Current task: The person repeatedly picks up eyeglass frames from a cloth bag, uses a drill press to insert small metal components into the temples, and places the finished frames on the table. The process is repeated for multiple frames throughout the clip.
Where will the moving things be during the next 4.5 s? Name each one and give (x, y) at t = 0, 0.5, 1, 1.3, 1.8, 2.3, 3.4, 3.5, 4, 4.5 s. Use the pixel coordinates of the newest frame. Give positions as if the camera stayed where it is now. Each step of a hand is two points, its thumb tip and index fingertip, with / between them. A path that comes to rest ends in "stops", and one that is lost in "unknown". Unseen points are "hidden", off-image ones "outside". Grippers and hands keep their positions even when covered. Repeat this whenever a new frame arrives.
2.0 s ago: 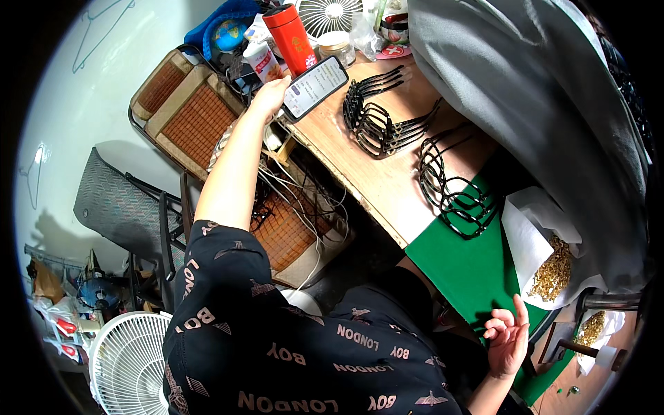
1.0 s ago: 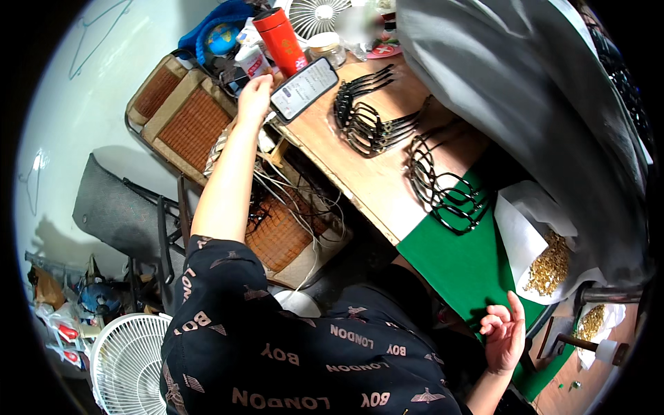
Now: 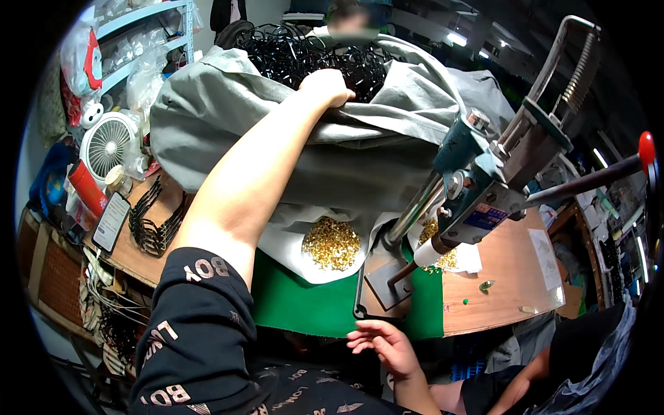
black eyeglass frame: hidden (316, 170) (211, 288) (228, 287) (317, 296) (338, 288) (413, 241) (420, 230) (286, 304) (287, 297)
red-tipped press lever: (591, 181) (591, 181) hidden hidden hidden hidden hidden hidden (557, 190) (557, 190)
small gold metal component: hidden hidden hidden hidden hidden hidden hidden hidden (428, 263) (422, 295)
left hand: (354, 95)/(336, 87) (255, 133)/(289, 96) (181, 334)/(195, 306) (236, 330)/(229, 280) (328, 329)/(332, 288) (342, 306)/(352, 287) (446, 259)/(449, 237) (440, 253)/(442, 231) (253, 273)/(254, 258) (322, 326)/(326, 300)
right hand: (370, 338)/(357, 322) (365, 325)/(353, 308) (327, 278)/(328, 272) (325, 274)/(328, 271) (330, 318)/(340, 309) (356, 330)/(370, 301) unknown

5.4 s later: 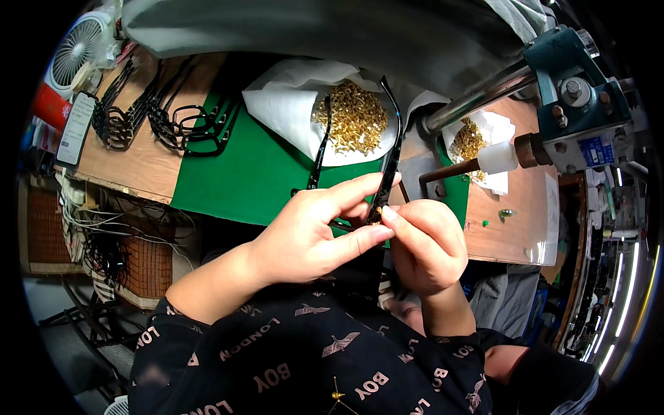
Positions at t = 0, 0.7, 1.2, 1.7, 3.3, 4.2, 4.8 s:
black eyeglass frame: (353, 187) (383, 196) (473, 143) (407, 197) (202, 149) stops
black eyeglass frame: hidden hidden hidden hidden (89, 179) (232, 174) (285, 167)
left hand: (373, 233)/(390, 177) (400, 244)/(423, 172) (507, 188)/(508, 141) (407, 208)/(430, 141) unknown
right hand: (385, 226)/(389, 210) (418, 214)/(415, 215) unknown

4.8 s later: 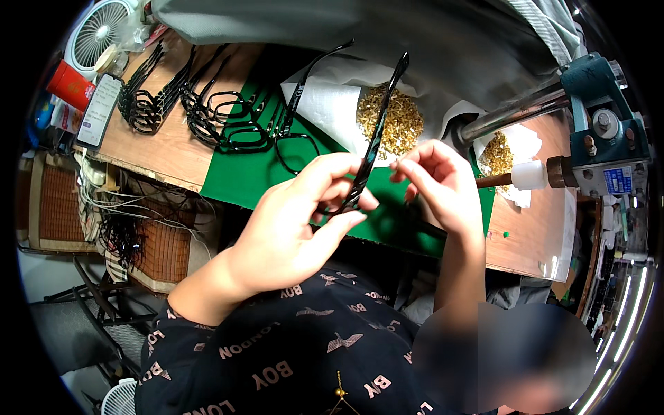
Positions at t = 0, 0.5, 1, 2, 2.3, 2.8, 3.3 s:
black eyeglass frame: (332, 166) (374, 172) (436, 175) (518, 144) (371, 184) (316, 174) (385, 187)
left hand: (352, 219)/(361, 166) (388, 219)/(399, 170) (437, 233)/(448, 194) (542, 201)/(542, 154) (346, 129)/(360, 111) (383, 205)/(388, 159) (382, 216)/(399, 181)
right hand: (399, 167)/(402, 168) (401, 212)/(408, 204) (450, 241)/(434, 219) unknown

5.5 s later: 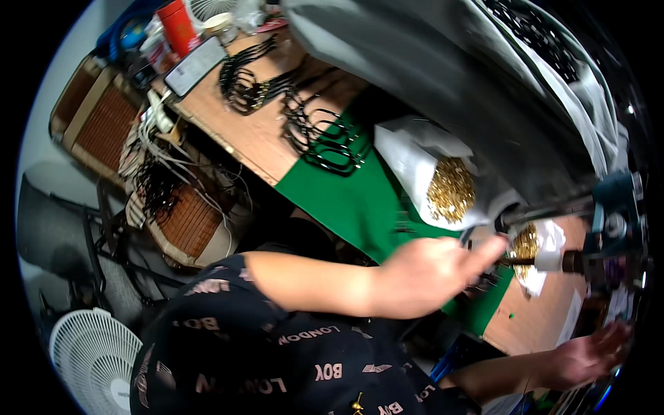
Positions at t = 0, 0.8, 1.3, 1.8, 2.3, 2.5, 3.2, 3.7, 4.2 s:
black eyeglass frame: (456, 265) (320, 167) hidden hidden hidden hidden hidden hidden hidden
black eyeglass frame: hidden hidden hidden hidden hidden hidden (339, 124) (361, 180) (381, 208)
bunch of black eyeglass frames: (322, 133) (300, 137) (253, 78) (242, 92) stops
left hand: (453, 271)/(489, 233) (303, 149)/(318, 140) (248, 72)/(255, 66) (227, 93)/(232, 81) outside outside (336, 85)/(370, 53) (350, 225)/(364, 163) (392, 251)/(415, 211)
right hand: (594, 365)/(616, 328) (522, 300)/(537, 291) (515, 296)/(524, 283) (510, 299)/(514, 289) (492, 303)/(495, 297) (491, 311)/(494, 305) (437, 217)/(442, 210) (426, 209)/(433, 203) (417, 247)/(419, 236)

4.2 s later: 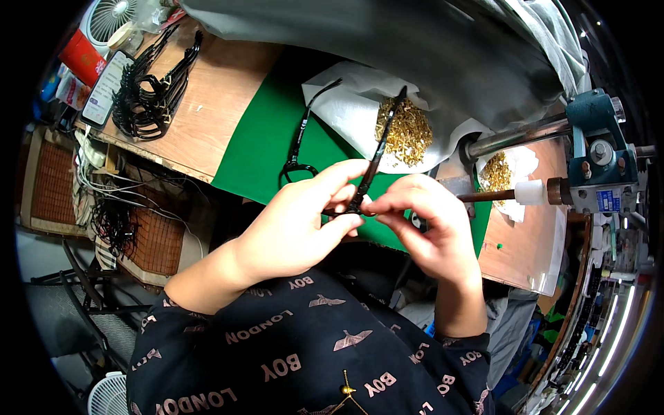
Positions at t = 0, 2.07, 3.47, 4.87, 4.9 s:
black eyeglass frame: (332, 176) (545, 189) (409, 222) (520, 179) (521, 177)
left hand: (357, 221)/(372, 171) (529, 197)/(532, 165) (405, 260)/(435, 201) (529, 215)/(535, 179) (530, 217)/(536, 182)

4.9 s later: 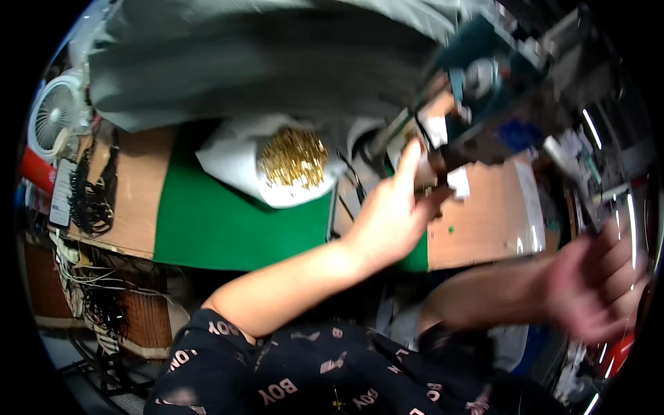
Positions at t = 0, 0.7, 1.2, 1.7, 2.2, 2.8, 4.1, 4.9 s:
black eyeglass frame: (394, 161) (162, 225) stops
black eyeglass frame: hidden hidden hidden (248, 274) (177, 264) (215, 245) (286, 231) (313, 218)
red-tipped press lever: (581, 187) (598, 137) stops
left hand: (442, 194)/(437, 154) (208, 87)/(211, 61) outside (193, 315)/(194, 283) (172, 320)/(192, 297) (237, 291)/(234, 235) (304, 275)/(318, 231) (338, 259)/(348, 208)
right hand: (610, 334)/(584, 320) (424, 233)/(431, 222) (411, 239)/(412, 229) (288, 218)/(281, 243) (278, 186)/(280, 178) (296, 238)/(304, 234) (299, 256)/(311, 242) (334, 245)/(341, 230)

